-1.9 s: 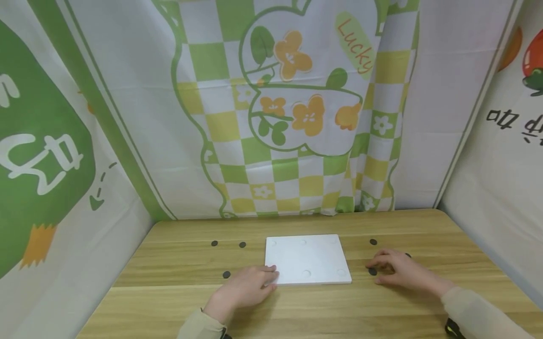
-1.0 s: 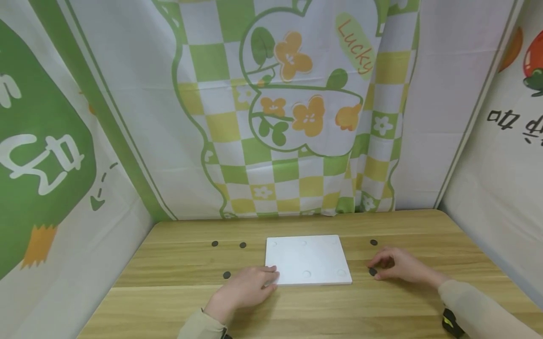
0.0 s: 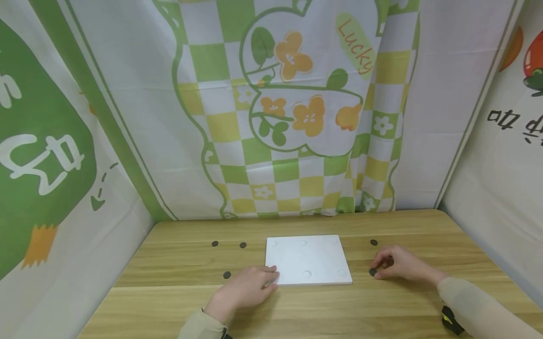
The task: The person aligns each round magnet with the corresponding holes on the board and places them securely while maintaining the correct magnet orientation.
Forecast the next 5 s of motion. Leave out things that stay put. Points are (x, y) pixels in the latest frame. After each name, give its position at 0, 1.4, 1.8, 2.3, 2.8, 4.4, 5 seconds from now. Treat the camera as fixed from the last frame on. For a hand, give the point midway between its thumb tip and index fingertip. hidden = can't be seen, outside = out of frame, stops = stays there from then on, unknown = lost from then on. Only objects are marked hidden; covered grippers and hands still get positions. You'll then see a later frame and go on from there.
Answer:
black round magnet: (372, 272) (372, 273) (372, 273) (372, 273) (372, 272) (359, 268) (352, 266)
right hand: (364, 269) (363, 271) (363, 271) (364, 270) (364, 269) (351, 266) (344, 264)

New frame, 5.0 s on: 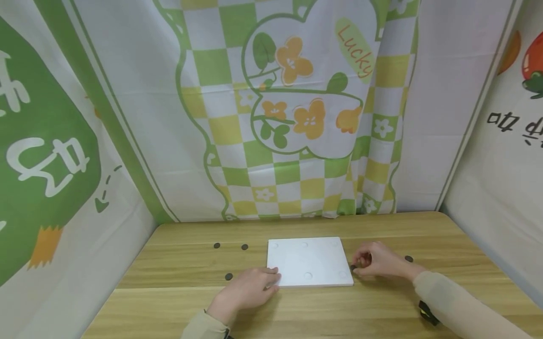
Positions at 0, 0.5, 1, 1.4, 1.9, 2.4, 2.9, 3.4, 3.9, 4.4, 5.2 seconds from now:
black round magnet: (353, 267) (349, 268) (346, 269) (344, 271) stops

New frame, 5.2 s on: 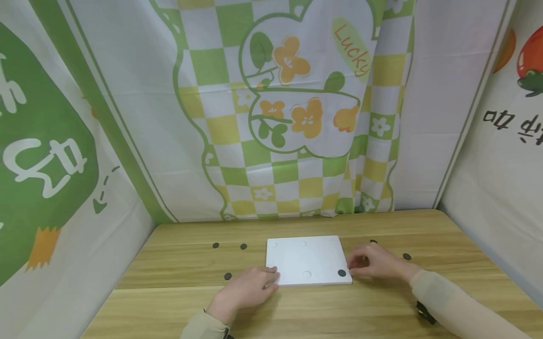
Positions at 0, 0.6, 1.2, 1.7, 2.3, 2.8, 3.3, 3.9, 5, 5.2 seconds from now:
right hand: (340, 267) (345, 265) (352, 264) (359, 261) (367, 258) (373, 255) (379, 251) (385, 249) (393, 249) (394, 250)

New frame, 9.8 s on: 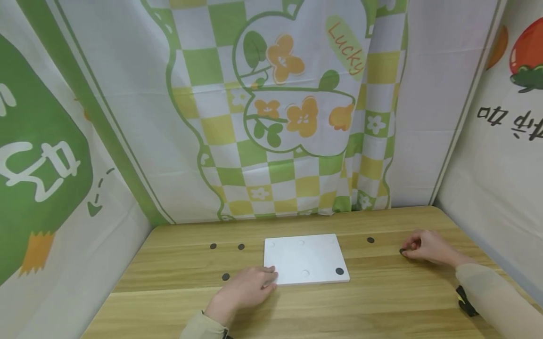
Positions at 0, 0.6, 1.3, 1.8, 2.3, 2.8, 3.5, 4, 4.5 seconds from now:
black round magnet: (402, 251) (402, 251) (399, 250) (396, 249) (396, 249) (395, 249) (394, 249) (388, 248) (382, 246)
right hand: (392, 248) (391, 248) (389, 247) (386, 247) (386, 247) (386, 247) (384, 247) (377, 246) (372, 244)

